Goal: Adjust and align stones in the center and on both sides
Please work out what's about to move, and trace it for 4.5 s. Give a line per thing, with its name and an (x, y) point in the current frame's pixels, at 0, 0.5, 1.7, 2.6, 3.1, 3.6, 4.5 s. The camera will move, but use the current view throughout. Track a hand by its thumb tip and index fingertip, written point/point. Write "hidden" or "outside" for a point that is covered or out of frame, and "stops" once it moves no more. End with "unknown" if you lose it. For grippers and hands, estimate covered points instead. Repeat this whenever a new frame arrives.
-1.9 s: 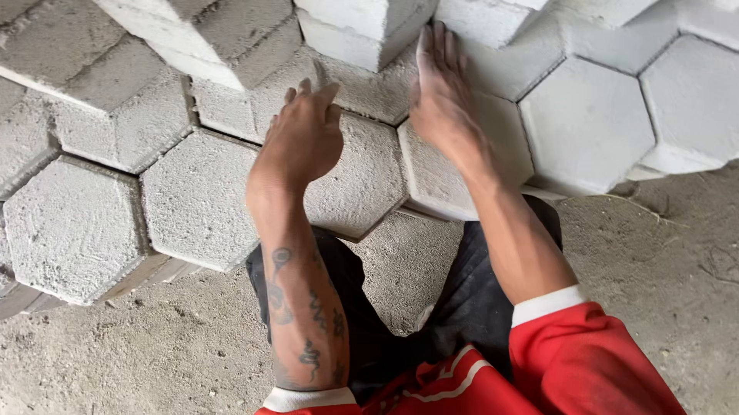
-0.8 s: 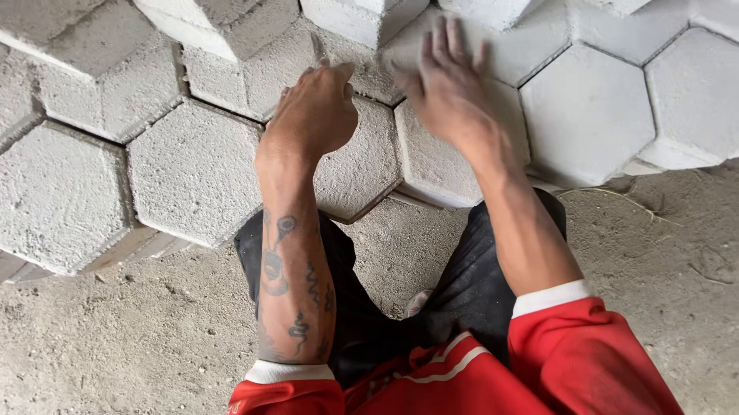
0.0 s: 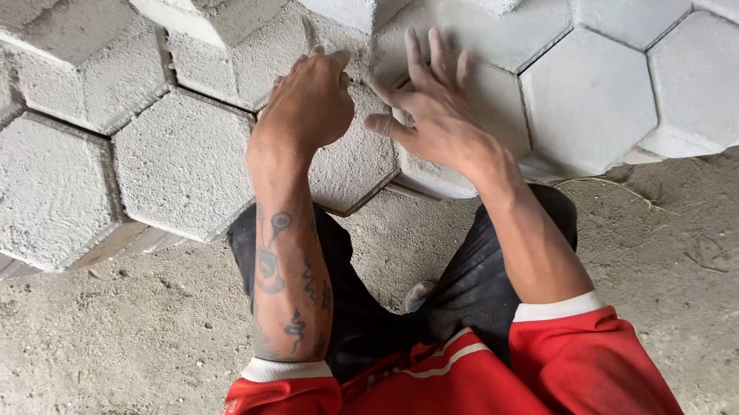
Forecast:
left hand: (330, 88)/(345, 88) (335, 82)/(343, 94) (341, 79)/(354, 64) (328, 73)/(338, 50) (333, 76)/(343, 49) (355, 97)/(368, 114) (332, 120)/(337, 115)
right hand: (366, 123)/(360, 77) (365, 132)/(362, 85) (381, 51)/(410, 14) (379, 73)/(406, 27) (384, 114)/(415, 48) (451, 134)/(475, 73) (372, 231)/(408, 161)

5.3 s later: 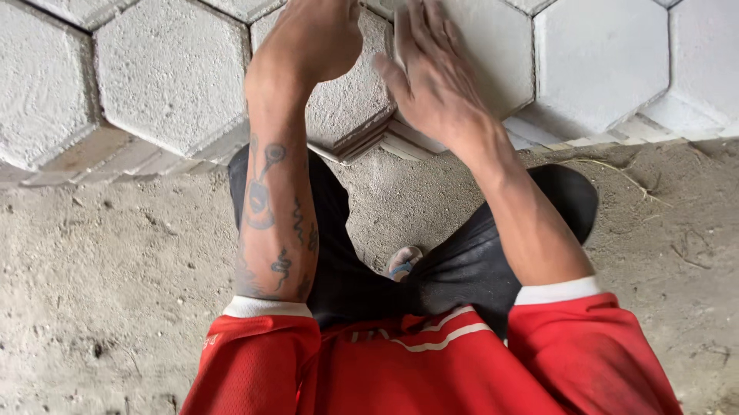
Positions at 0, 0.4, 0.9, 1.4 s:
left hand: (331, 23)/(336, 22) outside outside outside
right hand: (379, 54)/(399, 2) (346, 29)/outside (343, 7)/outside (364, 12)/(365, 18)

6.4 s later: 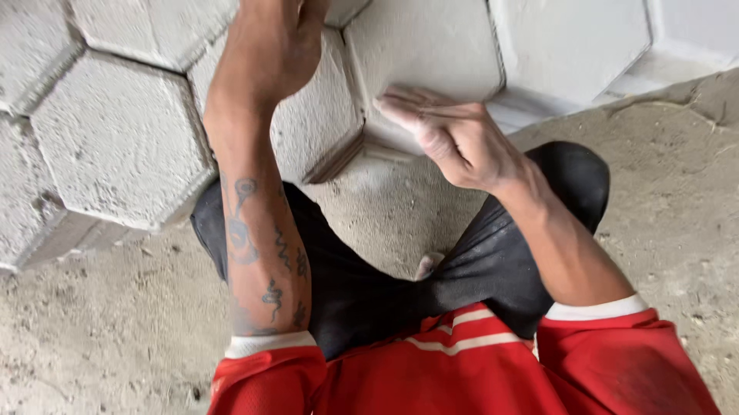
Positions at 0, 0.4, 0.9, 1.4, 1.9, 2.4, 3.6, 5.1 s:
left hand: outside outside outside outside outside outside/(261, 5) (274, 7)/(284, 20) (274, 8)/(287, 5)
right hand: (420, 129)/(385, 106) outside outside outside outside outside outside outside

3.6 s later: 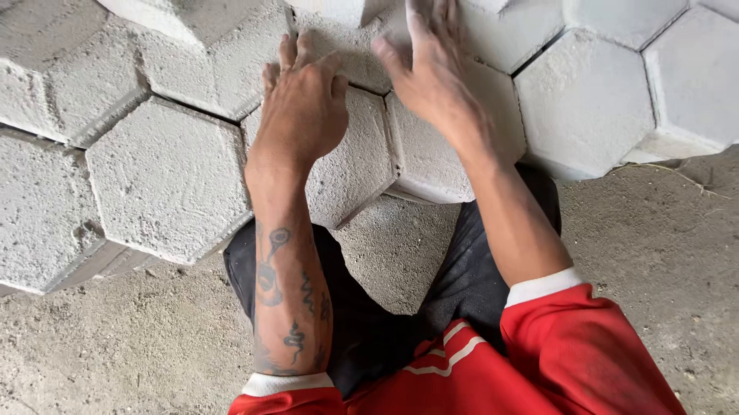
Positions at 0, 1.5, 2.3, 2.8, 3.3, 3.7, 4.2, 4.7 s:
left hand: (338, 77)/(342, 86) (338, 79)/(346, 73) (334, 80)/(346, 75) (340, 79)/(343, 63) (342, 83)/(345, 69) (341, 85)/(339, 97) (345, 81)/(347, 96) (308, 61)/(321, 37)
right hand: (379, 38)/outside (426, 33)/outside (425, 72)/(393, 17) (448, 84)/(399, 65) (438, 84)/(400, 82) (456, 89)/(409, 79) (461, 93)/(459, 48) (390, 57)/(390, 14)

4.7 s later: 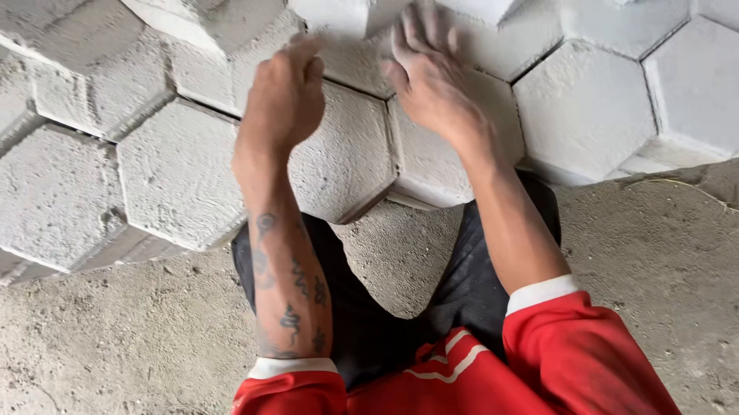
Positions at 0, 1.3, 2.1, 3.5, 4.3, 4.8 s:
left hand: (314, 62)/(328, 43) (360, 106)/(362, 70) (343, 156)/(349, 141) (273, 186)/(288, 171) (181, 180)/(207, 156) (201, 182)/(223, 182)
right hand: (392, 63)/(394, 25) (412, 126)/(424, 84) (421, 121)/(420, 101) (389, 128)/(438, 111) (302, 182)/(337, 133) (291, 165)/(318, 118)

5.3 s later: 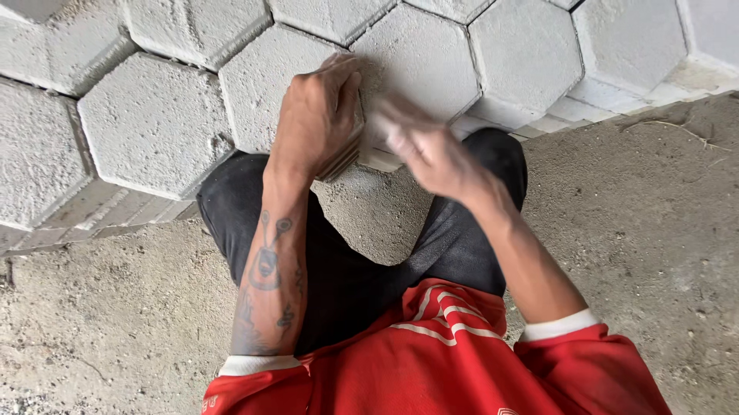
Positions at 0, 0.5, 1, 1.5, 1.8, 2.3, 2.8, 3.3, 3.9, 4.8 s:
left hand: (355, 78)/(363, 65) (355, 73)/(358, 76) (348, 69)/(346, 87) (344, 67)/(349, 79) (351, 73)/(354, 65) (354, 74)/(360, 63) (334, 60)/(341, 42) (338, 58)/(350, 54) outside outside
right hand: (393, 135)/(372, 119) (380, 71)/(383, 33) (373, 91)/(380, 38) (350, 158)/(359, 109) (354, 158)/(354, 106) (370, 140)/(387, 83) (355, 63)/(386, 8) (405, 107)/(410, 138) outside outside

